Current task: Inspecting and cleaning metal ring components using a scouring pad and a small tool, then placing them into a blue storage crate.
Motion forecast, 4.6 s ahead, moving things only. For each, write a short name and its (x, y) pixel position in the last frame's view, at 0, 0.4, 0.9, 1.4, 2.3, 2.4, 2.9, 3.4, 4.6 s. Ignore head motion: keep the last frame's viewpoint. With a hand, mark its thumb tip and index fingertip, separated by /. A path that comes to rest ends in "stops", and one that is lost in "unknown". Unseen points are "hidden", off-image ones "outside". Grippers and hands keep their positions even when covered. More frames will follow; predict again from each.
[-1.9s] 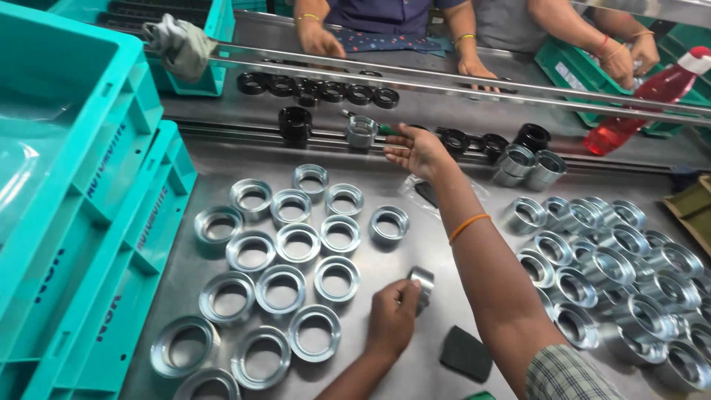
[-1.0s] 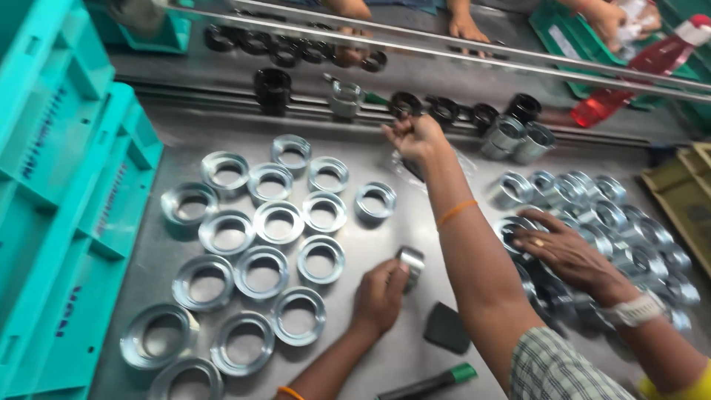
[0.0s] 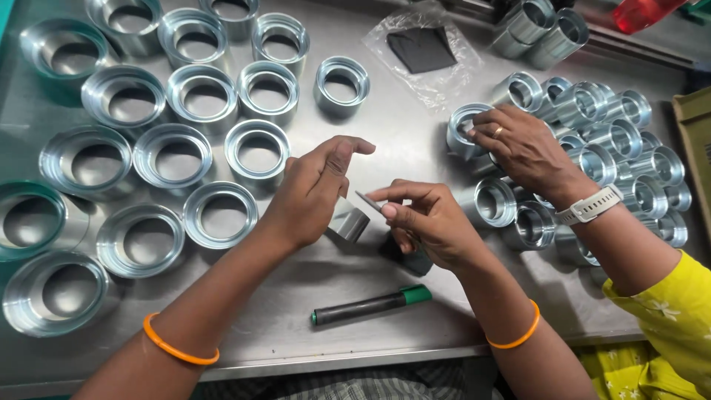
thin metal tool: (371, 203) (352, 207) (354, 213) (373, 194) (406, 161) (399, 163) (409, 168) (424, 143) (384, 168)
shiny metal ring: (350, 221) (347, 218) (345, 220) (356, 208) (373, 190) (378, 184) (384, 194) (366, 143) (360, 128)
left hand: (347, 140)/(368, 154) (324, 146)/(365, 143) (325, 151)/(363, 141) (348, 171)/(363, 131) (361, 171)/(366, 148) (363, 173)/(368, 149) (377, 178)/(375, 181) (368, 163)/(378, 144) (357, 147)/(373, 138)
right hand: (386, 209)/(370, 203) (371, 213)/(362, 215) (368, 218)/(362, 217) (359, 219)/(358, 218) (421, 170)/(402, 176) (413, 172)/(391, 171) (407, 203)/(390, 169) (426, 164)/(391, 160) (389, 186)/(388, 135)

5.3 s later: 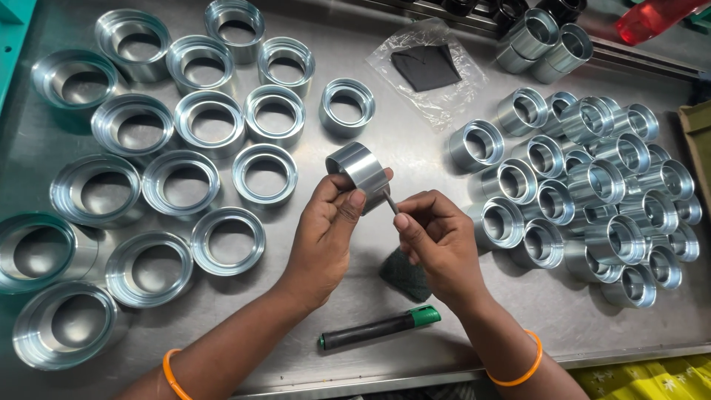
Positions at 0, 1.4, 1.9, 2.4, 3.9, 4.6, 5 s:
thin metal tool: (392, 204) (383, 211) (383, 210) (411, 190) (434, 130) stops
shiny metal ring: (358, 172) (375, 173) (380, 175) (363, 183) (395, 202) (423, 217) (383, 196)
left hand: (357, 193)/(375, 181) (377, 210)/(387, 198) (383, 217)/(387, 200) (360, 191)/(367, 182) (399, 238)/(408, 218) (423, 260)/(431, 245) (339, 188)/(368, 190)
right hand: (399, 219)/(398, 215) (391, 223)/(405, 201) (391, 221)/(405, 203) (418, 205)/(414, 191) (417, 183)/(387, 181) (412, 224)/(398, 185) (402, 211)/(376, 198)

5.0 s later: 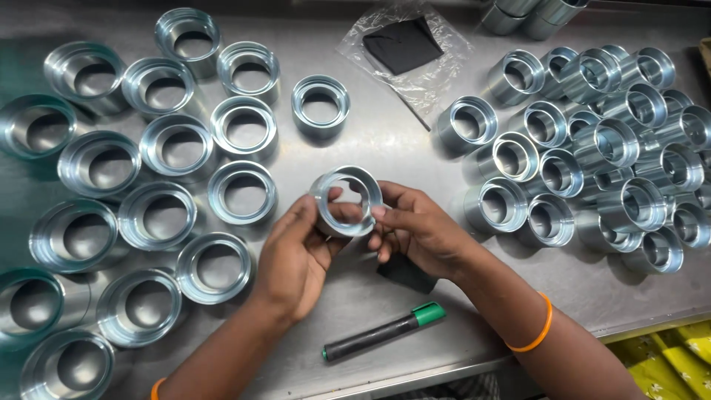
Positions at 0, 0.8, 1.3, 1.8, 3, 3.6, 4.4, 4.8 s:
shiny metal ring: (347, 201) (334, 235) (325, 222) (304, 218) (281, 211) stops
shiny metal ring: (467, 124) (467, 124) (463, 117) (396, 206) (382, 235) (330, 225) (365, 252) (336, 157)
shiny metal ring: (509, 158) (509, 158) (509, 158) (509, 158) (509, 158) (509, 158) (509, 158) (467, 142)
left hand: (303, 198)/(338, 193) (284, 184)/(346, 184) (350, 236)/(335, 161) (343, 223)/(327, 184) (390, 279)/(388, 239) (267, 203)/(335, 184) (386, 264)/(319, 138) (372, 193)/(370, 154)
right hand: (374, 212)/(351, 198) (358, 321)/(317, 244) (448, 149)/(451, 106) (414, 228)/(397, 185) (390, 230)/(370, 204) (363, 271)/(351, 233) (450, 149)/(454, 146) (466, 163)/(467, 124)

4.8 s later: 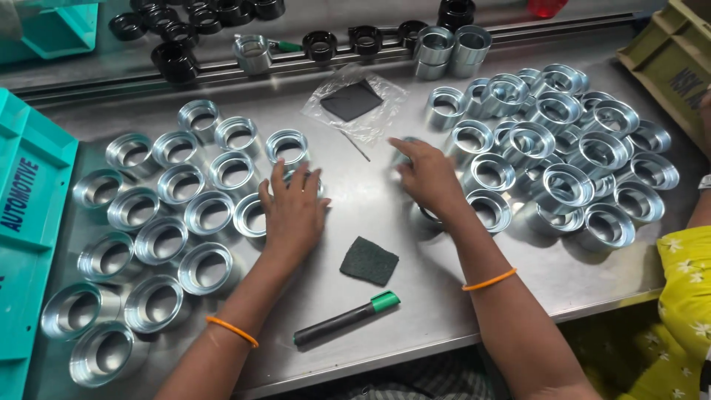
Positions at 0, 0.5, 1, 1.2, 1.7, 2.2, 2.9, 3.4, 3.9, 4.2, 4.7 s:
shiny metal ring: (409, 158) (343, 207) (341, 208) (337, 209) (333, 210) (387, 269) (339, 212) (328, 213) (335, 217) (325, 230) (328, 228)
left hand: (326, 201)/(316, 171) (353, 232)/(352, 211) (346, 234)/(343, 213) (340, 230)/(342, 212) (348, 270)/(349, 235) (381, 311)/(383, 269) (330, 229)/(350, 214) (320, 224)/(349, 214) (325, 222)/(341, 243) (309, 212)/(333, 238) (299, 223)/(334, 235)
right hand: (399, 170)/(393, 141) (347, 202)/(331, 188) (341, 208)/(326, 185) (342, 206)/(323, 185) (315, 206)/(332, 161) (327, 203)/(322, 235) (346, 219)/(336, 195) (338, 210)/(320, 202) (332, 220)/(325, 206) (337, 230)/(323, 209) (332, 235)/(318, 216)

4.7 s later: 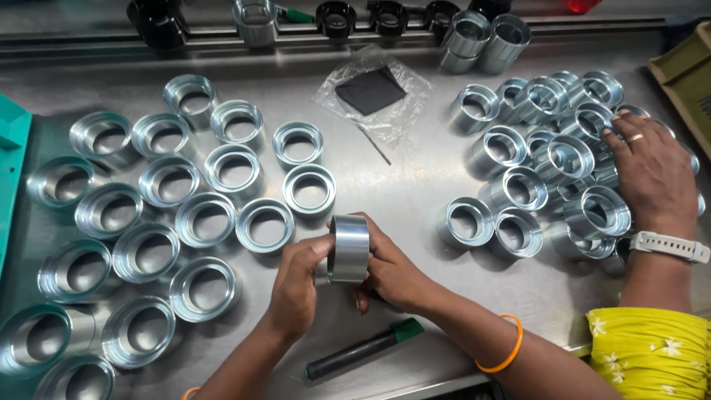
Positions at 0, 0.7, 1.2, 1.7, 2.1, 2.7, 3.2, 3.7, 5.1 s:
shiny metal ring: (349, 249) (366, 243) (341, 222) (319, 240) (330, 256) (254, 290) stops
shiny metal ring: (467, 223) (467, 223) (467, 223) (467, 223) (467, 223) (371, 235) (369, 244) (359, 237) (340, 274)
left hand: (318, 245)/(355, 257) (374, 265)/(381, 252) (302, 217)/(330, 215) (266, 211)/(325, 200) (325, 239)/(309, 184) (333, 233)/(340, 220) (381, 288)/(374, 257) (367, 272)/(370, 247) (362, 274)/(300, 187)
right hand: (350, 253)/(332, 229) (367, 235)/(352, 203) (362, 223)/(350, 219) (347, 279)/(342, 248) (377, 305)/(345, 278) (381, 242)/(363, 204) (360, 243)/(351, 206) (370, 238)/(342, 203) (417, 188)/(429, 167)

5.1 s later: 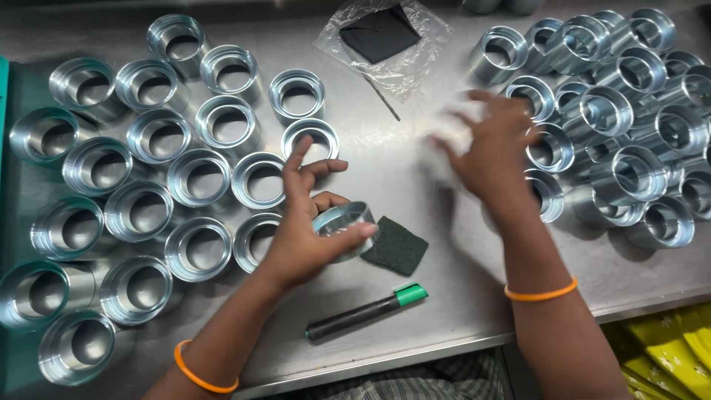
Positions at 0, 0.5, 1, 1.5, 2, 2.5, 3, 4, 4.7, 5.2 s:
shiny metal ring: (344, 230) (306, 197) (292, 204) stops
shiny metal ring: (529, 100) (497, 115) (374, 196) (381, 189) (371, 181) (331, 183) (340, 209) (316, 179) (326, 183) (326, 183)
shiny metal ring: (549, 148) (549, 148) (549, 148) (549, 148) (549, 148) (549, 148) (549, 148) (411, 180) (402, 196) (380, 186)
left hand: (369, 232)/(305, 139) (339, 214)/(333, 198) (367, 221)/(381, 219) (396, 245)/(386, 214) (373, 225)/(375, 202) (278, 169)/(328, 154) (295, 167)/(332, 144) (361, 183)/(355, 154) (410, 247)/(403, 207) (377, 208)/(388, 206)
right hand: (433, 144)/(448, 122) (483, 139)/(496, 124) (385, 200)/(356, 171) (373, 196)/(357, 184) (385, 185)/(361, 157) (355, 223)/(351, 168) (374, 287)/(328, 218) (424, 185)/(397, 148) (394, 200)/(369, 187) (396, 182)/(386, 149)

